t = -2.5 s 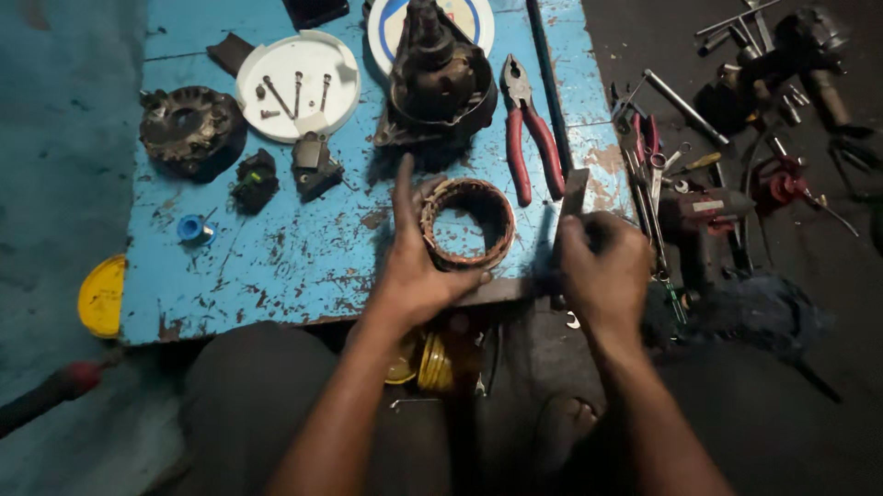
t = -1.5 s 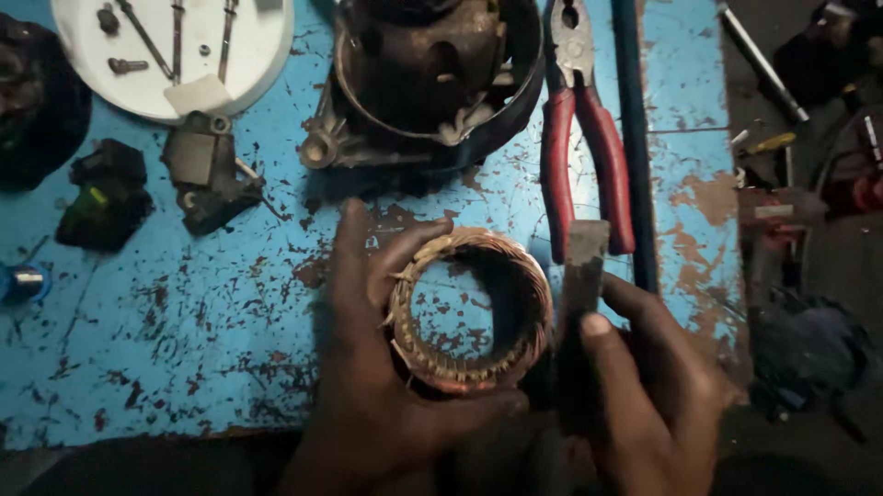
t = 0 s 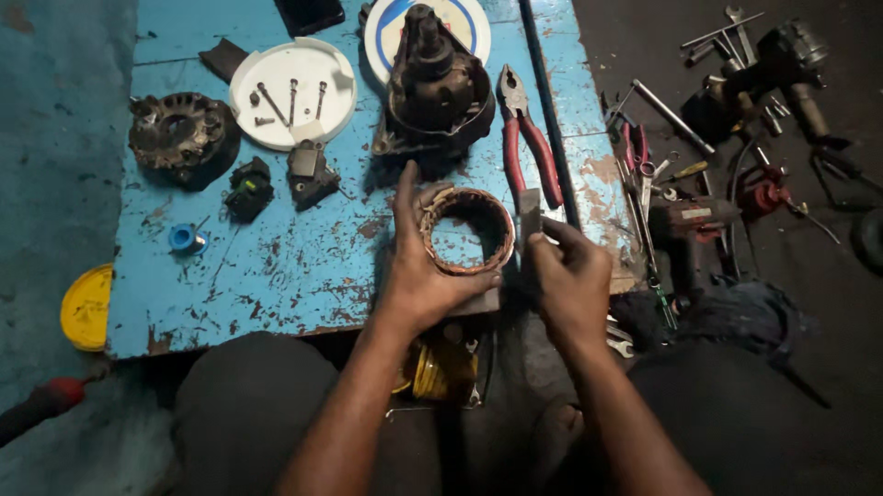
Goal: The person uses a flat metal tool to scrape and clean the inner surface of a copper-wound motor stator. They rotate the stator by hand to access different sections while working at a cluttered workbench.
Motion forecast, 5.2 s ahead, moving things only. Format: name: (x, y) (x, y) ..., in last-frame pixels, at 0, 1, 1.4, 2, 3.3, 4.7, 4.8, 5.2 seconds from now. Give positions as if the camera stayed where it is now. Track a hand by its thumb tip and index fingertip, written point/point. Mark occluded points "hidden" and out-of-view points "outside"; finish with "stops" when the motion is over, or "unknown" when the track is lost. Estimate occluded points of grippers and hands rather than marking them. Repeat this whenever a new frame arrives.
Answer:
copper-wound stator ring: (466, 231) (465, 229) (467, 230) (468, 218) (464, 207) stops
flat metal scraper blade: (531, 237) (524, 245) (527, 249) (521, 218) (532, 200) (523, 209) (519, 214) (516, 191)
left hand: (500, 280)/(403, 161) (502, 277)/(403, 163) (506, 275)/(405, 161) (502, 263)/(403, 161) (485, 260)/(407, 148) (479, 261)/(406, 167) (484, 253)/(408, 156) (488, 252)/(425, 161)
right hand: (535, 233)/(531, 219) (527, 251)/(532, 234) (526, 252)/(533, 233) (522, 227)/(525, 212) (541, 203)/(541, 180) (525, 214)/(535, 183) (522, 218)/(534, 186) (517, 196)/(531, 168)

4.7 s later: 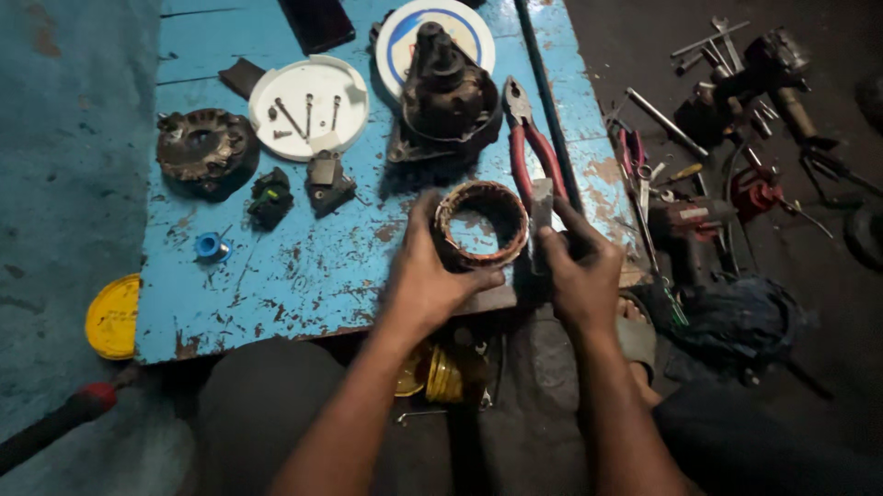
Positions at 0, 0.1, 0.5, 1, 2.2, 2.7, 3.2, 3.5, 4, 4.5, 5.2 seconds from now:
copper-wound stator ring: (481, 225) (478, 224) (479, 223) (480, 224) (476, 216) (480, 226) (484, 221) (487, 220) (483, 225) (485, 217) (464, 218)
flat metal scraper blade: (541, 226) (536, 231) (532, 209) (532, 225) (570, 252) (547, 251) (535, 251) (535, 250) (551, 229) (563, 239) (542, 271)
left hand: (500, 278)/(427, 188) (505, 270)/(429, 178) (509, 268)/(445, 182) (509, 271)/(445, 175) (505, 234)/(505, 218) (518, 274)/(516, 229) (517, 264)/(512, 229) (510, 263)/(513, 233) (508, 275)/(509, 241) (523, 254)/(508, 218) (509, 249)/(495, 222)
right hand: (543, 230)/(551, 200) (540, 234)/(550, 203) (533, 214)/(546, 186) (537, 225)/(547, 197) (578, 272)/(591, 227) (558, 267)/(556, 241) (538, 269)/(548, 224) (532, 268)/(546, 218) (552, 240)/(565, 199) (567, 260)/(575, 212) (541, 292)/(554, 245)

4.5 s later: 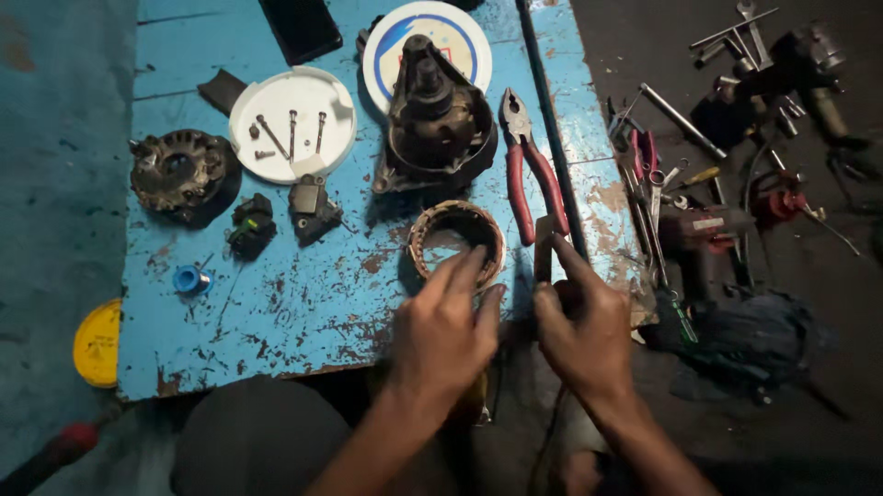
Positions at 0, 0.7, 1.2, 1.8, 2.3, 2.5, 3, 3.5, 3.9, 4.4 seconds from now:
copper-wound stator ring: (455, 245) (433, 245) (442, 255) (461, 273) (456, 272) (461, 272) (451, 269) stops
flat metal scraper blade: (544, 265) (523, 293) (513, 297) (517, 295) (513, 305) (514, 303) (508, 304) (511, 295) (506, 299) (516, 286)
left hand: (496, 286)/(480, 245) (481, 279)/(468, 248) (479, 281)/(478, 272) (489, 320)/(463, 237) (481, 297)/(501, 263) (470, 315)/(491, 290) (471, 306)/(497, 276) (476, 290)/(482, 277) (483, 287)/(482, 278) (487, 290)/(481, 279)
right hand: (547, 288)/(558, 234) (521, 317)/(538, 264) (517, 298)/(527, 275) (519, 303)/(512, 312) (517, 307)/(507, 317) (519, 305)/(507, 312) (510, 303)/(504, 317) (518, 292)/(504, 309) (510, 298)/(504, 323) (518, 297)/(513, 317)

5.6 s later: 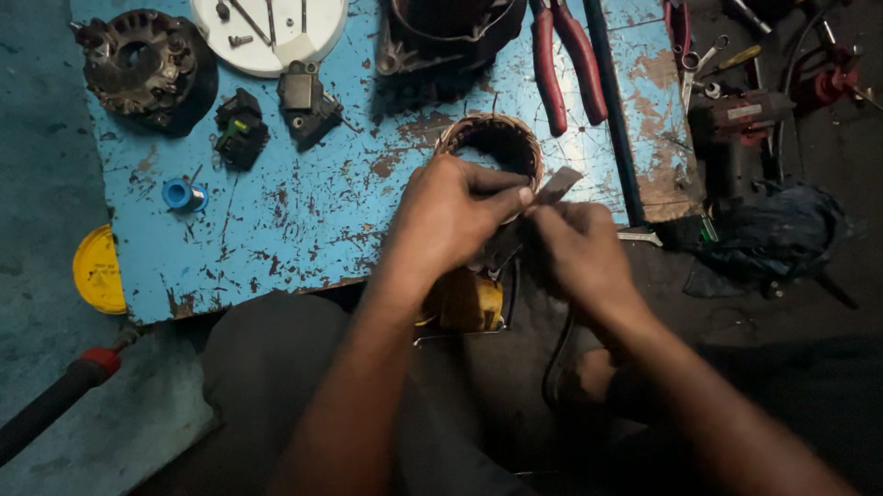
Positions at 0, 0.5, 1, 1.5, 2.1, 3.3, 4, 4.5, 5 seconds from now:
flat metal scraper blade: (534, 208) (544, 201) (544, 201) (535, 211) (547, 196) (551, 205) stops
left hand: (529, 197)/(525, 185) (527, 200)/(518, 187) (525, 197)/(516, 186) (535, 195)/(524, 181) (525, 199)/(521, 192) (485, 247)/(517, 186) (480, 237)/(531, 198) (487, 231)/(523, 197) (489, 231)/(529, 192)
right hand: (541, 208)/(532, 225) (553, 194)/(559, 200) (557, 200)/(577, 208) (542, 206)/(550, 228) (552, 200)/(543, 222) (554, 206)/(542, 225) (556, 208)/(551, 229) (552, 207)/(556, 228) (557, 202)/(560, 220)

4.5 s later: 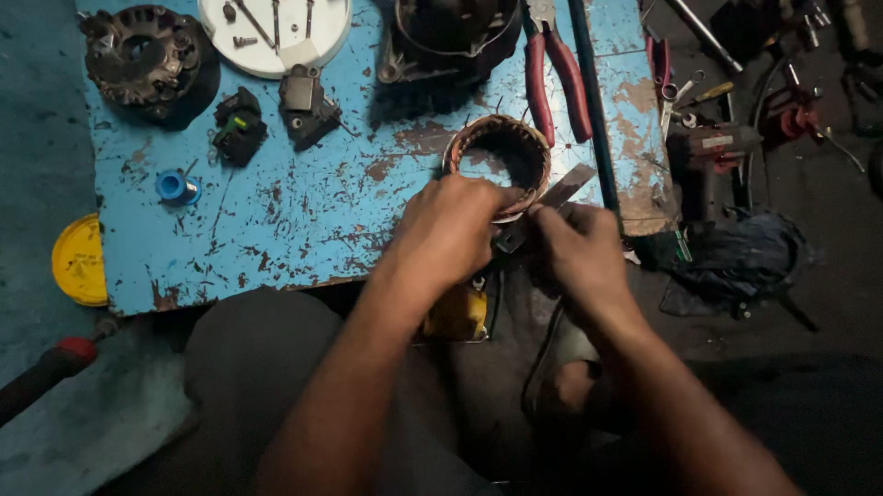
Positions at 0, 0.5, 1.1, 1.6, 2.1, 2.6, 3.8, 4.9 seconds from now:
flat metal scraper blade: (544, 208) (550, 207) (577, 189) (544, 211) (548, 207) (574, 194) (554, 194) (545, 191)
left hand: (485, 221)/(522, 191) (487, 222)/(528, 186) (499, 231)/(523, 194) (487, 226)/(524, 192) (488, 235)/(528, 184) (526, 224)/(533, 173) (512, 218)/(519, 175) (504, 223)/(512, 172)
right hand: (548, 203)/(551, 225) (554, 199)/(555, 217) (569, 186)/(563, 220) (549, 201)/(551, 221) (547, 209)/(547, 223) (574, 206)/(597, 187) (554, 223)/(572, 155) (542, 222)/(560, 160)

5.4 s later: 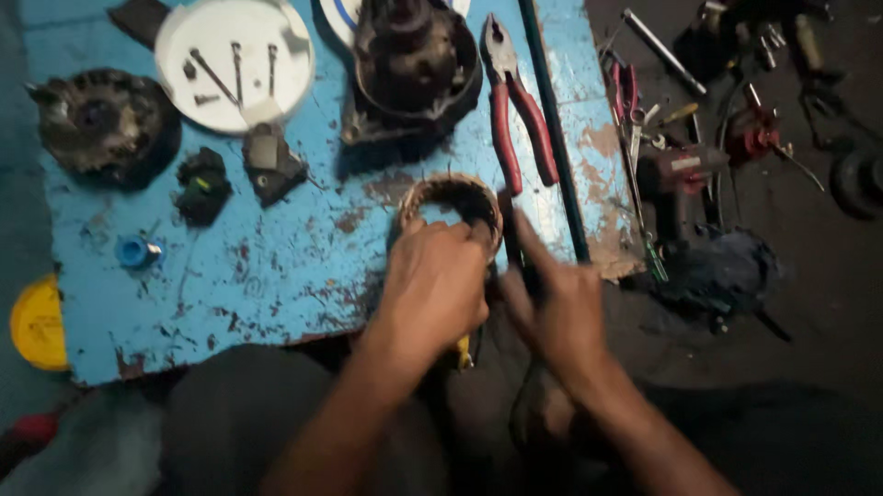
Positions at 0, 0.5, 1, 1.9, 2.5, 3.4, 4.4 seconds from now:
flat metal scraper blade: (513, 242) (521, 263) (527, 255) (522, 272) (521, 268) (520, 234) (545, 243)
left hand: (470, 283)/(477, 246) (477, 285)/(480, 251) (470, 285)/(485, 256) (490, 273)/(493, 243) (481, 281)/(487, 249) (477, 274)/(488, 249) (469, 280)/(484, 259)
right hand: (507, 274)/(517, 210) (508, 278)/(517, 207) (518, 281)/(531, 215) (511, 310)/(531, 243) (506, 298)/(528, 229) (516, 255)/(537, 197) (541, 245)/(533, 253)

